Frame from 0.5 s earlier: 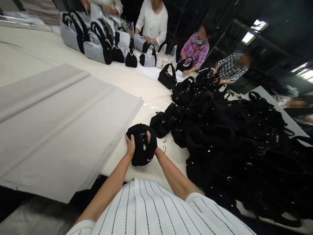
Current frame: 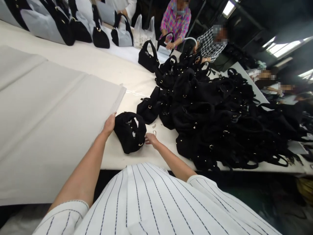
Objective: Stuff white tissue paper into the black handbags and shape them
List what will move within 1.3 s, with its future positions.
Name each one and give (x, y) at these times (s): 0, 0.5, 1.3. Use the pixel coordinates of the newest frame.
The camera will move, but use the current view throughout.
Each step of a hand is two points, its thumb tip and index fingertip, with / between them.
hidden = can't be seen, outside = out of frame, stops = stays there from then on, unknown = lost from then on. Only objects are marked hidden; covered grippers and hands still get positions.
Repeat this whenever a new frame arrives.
black handbag with gold rings: (130, 132) (128, 131) (133, 138)
left hand: (113, 114)/(116, 112) (100, 133)/(106, 134) unknown
right hand: (144, 133)/(141, 136) (157, 125)/(150, 126) (159, 137)/(148, 133)

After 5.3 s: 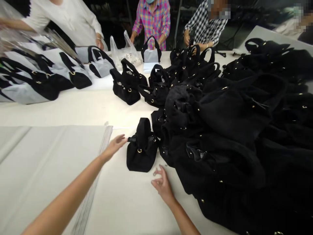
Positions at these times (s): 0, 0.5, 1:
black handbag with gold rings: (142, 150) (132, 172) (122, 223)
left hand: (129, 139)/(127, 135) (131, 198)/(122, 185) (123, 210)/(109, 200)
right hand: (152, 181)/(158, 167) (137, 194)/(141, 183) outside/(140, 232)

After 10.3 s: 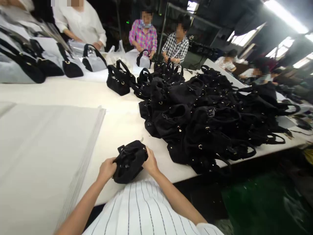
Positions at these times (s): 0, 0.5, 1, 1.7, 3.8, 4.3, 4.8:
black handbag with gold rings: (130, 162) (133, 168) (133, 175) (131, 160) (141, 159) stops
white tissue paper sheet: (45, 163) (45, 163) (45, 163) (45, 163) (44, 186) (58, 177) (38, 182)
left hand: (115, 164)/(121, 161) (109, 174)/(116, 162) (123, 172)/(120, 158) (117, 160)/(123, 149) outside outside outside
right hand: (140, 159)/(146, 145) (151, 168)/(147, 153) (138, 164)/(133, 151) (146, 145)/(137, 143) (113, 149)/(113, 147) unknown

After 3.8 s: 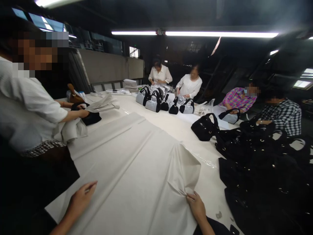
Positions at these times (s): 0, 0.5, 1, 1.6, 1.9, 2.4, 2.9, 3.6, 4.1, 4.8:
black handbag with gold rings: (216, 228) (216, 228) (216, 228) (216, 228) (216, 228) (216, 228) (216, 228) (216, 228) (216, 228) outside
white tissue paper sheet: (132, 180) (137, 178) (136, 174) (161, 187) (179, 198) (231, 178) outside hidden hidden hidden
left hand: (94, 186)/(95, 184) (126, 153)/(117, 155) (129, 155)/(117, 151) (161, 183)/(164, 181) (177, 199)/(182, 198) (235, 203)/(218, 166) outside unknown

